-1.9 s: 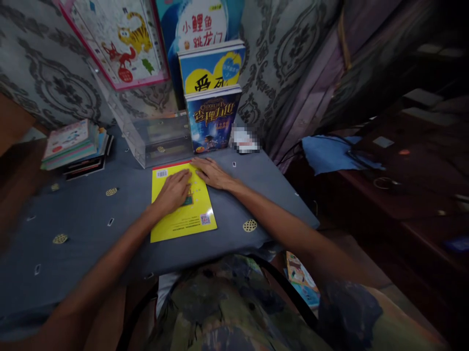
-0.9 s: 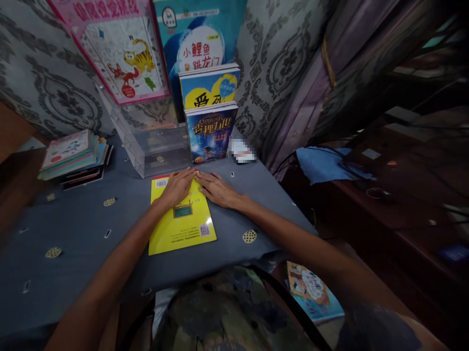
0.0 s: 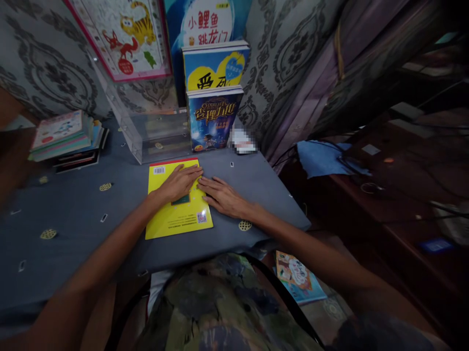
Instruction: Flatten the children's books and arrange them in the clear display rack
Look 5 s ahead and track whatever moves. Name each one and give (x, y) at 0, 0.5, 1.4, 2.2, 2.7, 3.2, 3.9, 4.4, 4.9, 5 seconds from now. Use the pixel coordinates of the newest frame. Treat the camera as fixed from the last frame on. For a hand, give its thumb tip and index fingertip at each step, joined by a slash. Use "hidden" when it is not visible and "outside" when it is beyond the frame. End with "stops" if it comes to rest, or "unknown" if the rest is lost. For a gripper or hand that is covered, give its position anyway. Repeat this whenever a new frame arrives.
yellow math workbook: (177, 196) (177, 196) (174, 200) (173, 198) (179, 199) (184, 264) (180, 211) stops
left hand: (194, 179)/(205, 173) (195, 194)/(209, 188) (187, 243)/(206, 229) (145, 255)/(153, 233) (176, 256)/(171, 228) (141, 324)/(160, 305) (147, 174)/(143, 163) (155, 188)/(158, 179) stops
right hand: (203, 198)/(194, 188) (206, 215)/(195, 201) (216, 254)/(200, 237) (164, 263)/(155, 246) (203, 231)/(194, 213) (238, 288)/(223, 268) (204, 191)/(203, 179) (157, 195)/(146, 178) (173, 188)/(170, 175) (181, 185)/(178, 173)

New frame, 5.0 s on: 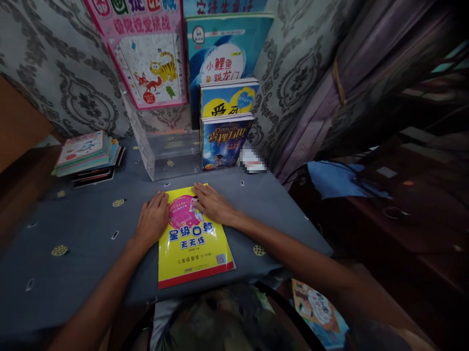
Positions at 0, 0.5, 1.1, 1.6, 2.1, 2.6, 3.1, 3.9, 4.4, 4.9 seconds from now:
yellow math workbook: (192, 232) (190, 230) (188, 231) (188, 225) (187, 215) (188, 217) (188, 218) (189, 219) (189, 221) (177, 219)
left hand: (168, 205)/(170, 196) (172, 197)/(176, 190) (203, 195)/(209, 186) (202, 193)/(207, 185) (201, 186)/(205, 183) (202, 189)/(206, 185) (201, 190)/(205, 184) (203, 191)/(209, 181) (204, 194)/(210, 188) (208, 193)/(206, 192)
right hand: (192, 203)/(189, 191) (212, 192)/(202, 184) (216, 195)/(202, 183) (215, 206)/(202, 195) (218, 212)/(204, 204) (234, 256)/(214, 249) (236, 270)/(218, 263) (236, 269)/(220, 264) (234, 268)/(218, 263) (211, 298)/(197, 279)

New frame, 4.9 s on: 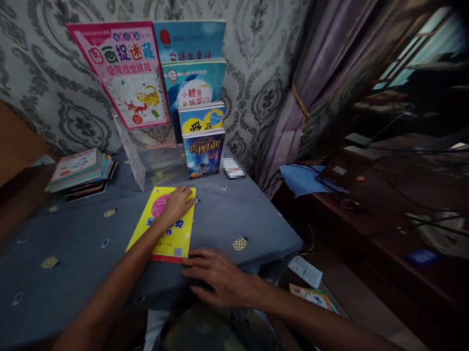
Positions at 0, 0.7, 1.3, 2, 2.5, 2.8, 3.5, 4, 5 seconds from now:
left hand: (193, 198)/(192, 198) (192, 195)/(191, 197) (185, 238)/(192, 213) (189, 241)/(190, 219) (189, 241)/(190, 222) (187, 243)/(192, 231) (187, 243)/(192, 236) (185, 244)/(193, 237) (166, 265)/(173, 245)
right hand: (194, 290)/(182, 275) (207, 209)/(199, 207) (194, 201)/(190, 197) (185, 189)/(182, 186) (187, 194)/(184, 188) (197, 215)/(189, 211) (207, 244)/(195, 241) stops

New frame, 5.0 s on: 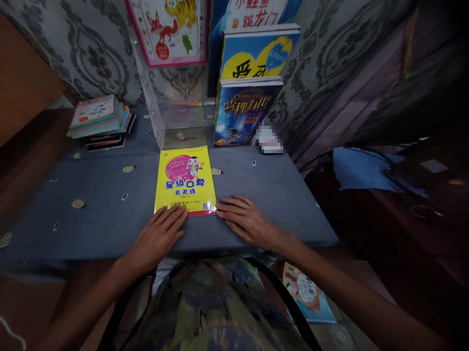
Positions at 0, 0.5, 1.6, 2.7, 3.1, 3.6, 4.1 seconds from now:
yellow math workbook: (185, 180) (186, 182) (183, 187) (153, 156) (91, 65) outside outside
left hand: (182, 230)/(191, 213) (167, 201)/(166, 187) (163, 176)/(159, 169) (109, 143)/(122, 140) (35, 27)/(61, 36) outside outside
right hand: (226, 222)/(214, 216) (197, 200)/(198, 185) (201, 191)/(209, 166) (196, 177)/(189, 175) (186, 62)/(177, 62) outside outside

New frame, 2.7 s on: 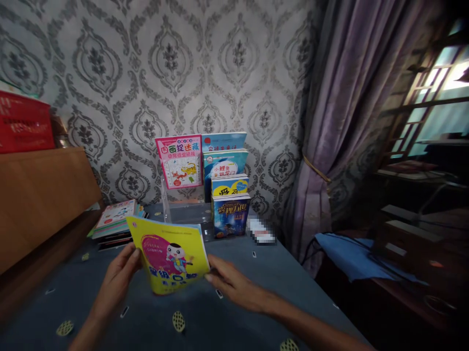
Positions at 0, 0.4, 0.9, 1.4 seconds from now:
yellow math workbook: (170, 256) (152, 208) (154, 158) (152, 154)
left hand: (144, 248)/(147, 242) (138, 200)/(140, 195) (137, 158)/(137, 159) (138, 159)/(137, 159)
right hand: (204, 276)/(197, 275) (197, 203)/(192, 203) (191, 160)/(191, 158) (187, 158)/(187, 156)

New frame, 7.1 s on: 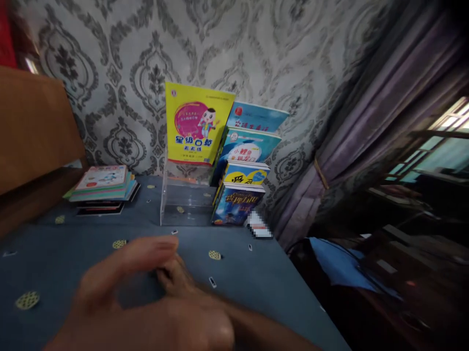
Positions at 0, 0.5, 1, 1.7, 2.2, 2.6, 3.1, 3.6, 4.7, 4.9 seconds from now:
small white and pink picture book: (102, 177) (102, 177) (102, 177) (105, 176) (105, 180) (105, 183) (106, 195) (119, 241) (135, 291) (145, 300)

